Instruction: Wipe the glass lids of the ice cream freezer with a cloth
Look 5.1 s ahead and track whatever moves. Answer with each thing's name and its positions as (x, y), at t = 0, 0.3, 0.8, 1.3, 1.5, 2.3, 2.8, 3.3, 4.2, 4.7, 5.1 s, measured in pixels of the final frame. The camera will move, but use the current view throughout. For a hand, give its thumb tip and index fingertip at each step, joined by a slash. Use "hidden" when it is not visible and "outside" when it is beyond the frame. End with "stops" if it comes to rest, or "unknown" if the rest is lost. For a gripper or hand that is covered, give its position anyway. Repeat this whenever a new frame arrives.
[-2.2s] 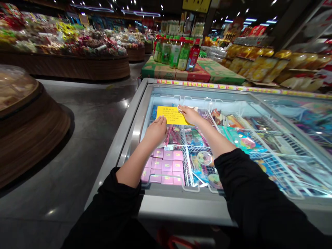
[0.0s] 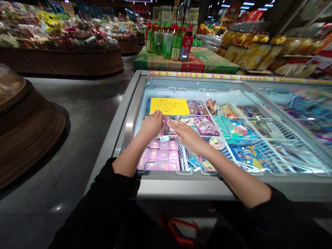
small whitish cloth: (173, 125) (176, 118) (174, 123) (177, 132) (175, 123) (184, 120) (171, 123) (176, 126) (169, 125) (179, 144) (191, 147)
left hand: (162, 121)/(162, 113) (161, 121)/(162, 114) (160, 125)/(162, 116) (158, 138)/(159, 128) (159, 138)/(160, 128) (159, 139)/(161, 128) (159, 139)/(160, 128) (159, 140)/(159, 128) (158, 139)/(161, 129) (158, 139)/(161, 129) (163, 166)/(165, 151)
right hand: (176, 131)/(166, 122) (177, 122)/(167, 113) (176, 128)/(166, 120) (181, 140)/(169, 131) (177, 129)/(167, 121) (183, 126)/(174, 118) (174, 128)/(165, 120) (178, 129)/(170, 120) (172, 130)/(162, 123) (181, 153)/(169, 143) (192, 156)/(180, 144)

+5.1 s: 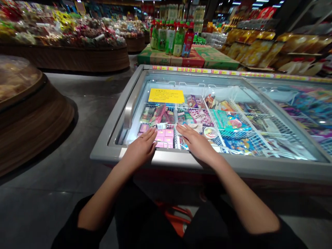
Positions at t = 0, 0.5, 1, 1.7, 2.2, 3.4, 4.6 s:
small whitish cloth: (181, 129) (183, 130) (175, 129) (174, 134) (168, 131) (160, 126) (164, 129)
left hand: (155, 142)/(157, 132) (154, 143)/(157, 133) (153, 143)/(157, 133) (153, 142)/(157, 133) (148, 139)/(151, 128) (138, 137)/(142, 128) (140, 138)/(143, 128)
right hand: (181, 136)/(171, 126) (185, 138)/(173, 129) (179, 136)/(164, 129) (176, 142)/(163, 135) (167, 138)/(155, 132) (160, 134)/(149, 128) (163, 137)/(151, 130)

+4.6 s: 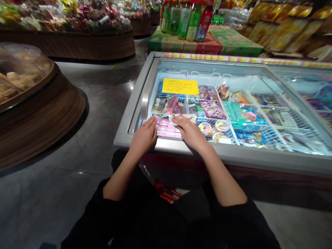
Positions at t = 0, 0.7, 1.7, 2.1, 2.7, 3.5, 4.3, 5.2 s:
small whitish cloth: (178, 120) (172, 127) (206, 143) (181, 139) (169, 134) (181, 127) (179, 109) (172, 116)
left hand: (156, 129)/(158, 120) (156, 129)/(159, 120) (157, 129)/(159, 119) (157, 129)/(159, 119) (157, 129)/(159, 119) (157, 129)/(158, 120) (156, 129)/(159, 120) (157, 119)/(160, 111)
right hand: (177, 129)/(166, 121) (174, 136)/(161, 129) (201, 147)/(194, 137) (179, 147)/(173, 137) (167, 143)/(160, 134) (179, 135)/(172, 127) (178, 116)/(171, 109) (175, 123)/(165, 115)

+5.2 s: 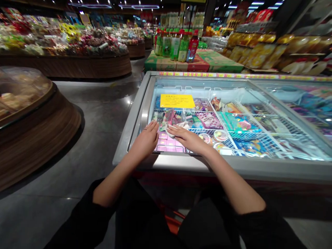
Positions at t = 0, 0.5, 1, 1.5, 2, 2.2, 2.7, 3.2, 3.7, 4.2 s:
small whitish cloth: (173, 129) (176, 123) (176, 114) (181, 111) (189, 115) (179, 112) (185, 111) (189, 114) (180, 120) (174, 112)
left hand: (158, 133)/(160, 124) (159, 126)/(167, 117) (161, 116)/(169, 111) (161, 116)/(168, 111) (162, 118)/(168, 114) (160, 116)/(168, 110) (159, 116)/(168, 111) stops
right hand: (176, 136)/(165, 129) (179, 130)/(170, 122) (177, 121)/(169, 114) (182, 118)/(175, 111) (189, 122)/(182, 115) (181, 119)/(173, 112) (185, 118)/(178, 111) (189, 120)/(181, 114) (183, 126)/(174, 120) (178, 119)/(169, 112)

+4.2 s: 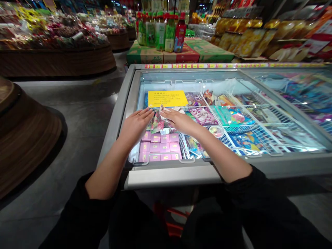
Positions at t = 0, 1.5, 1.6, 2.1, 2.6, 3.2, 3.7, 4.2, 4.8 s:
small whitish cloth: (165, 113) (169, 101) (166, 102) (167, 101) (170, 99) (171, 101) (175, 100) stops
left hand: (147, 121)/(157, 115) (149, 115)/(156, 107) (149, 114)/(156, 106) (150, 102)/(157, 100) (155, 111)/(159, 104) stops
right hand: (171, 120)/(159, 113) (167, 106)/(160, 100) (165, 107)/(156, 101) (170, 107)/(160, 101) (171, 105)/(164, 99) (170, 106)/(165, 100) (174, 104)/(168, 100) (176, 106)/(169, 101) (174, 104)/(168, 99)

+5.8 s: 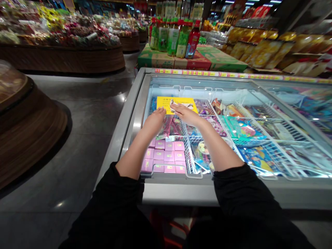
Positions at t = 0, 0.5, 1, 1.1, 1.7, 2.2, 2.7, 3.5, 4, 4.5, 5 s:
small whitish cloth: (176, 107) (175, 102) (177, 101) (173, 101) (171, 98) (179, 97) (184, 98) (181, 95) (180, 102) (177, 99) (175, 95)
left hand: (161, 117)/(167, 111) (160, 117)/(166, 111) (161, 116)/(165, 113) (161, 116)/(166, 113) (163, 111)/(165, 113) (164, 112)/(167, 107) (163, 112)/(167, 106) (165, 112)/(168, 107) (164, 112)/(167, 107) (165, 103)/(167, 106) (165, 102)/(166, 105)
right hand: (174, 112)/(168, 106) (173, 107)/(168, 101) (175, 104)/(171, 99) (171, 106)/(165, 101) (170, 103)/(164, 98) (177, 101)/(172, 95) (180, 102)/(175, 97) (179, 99)/(175, 94) (178, 105)/(173, 101) (178, 103)/(172, 99) (174, 100)/(169, 95)

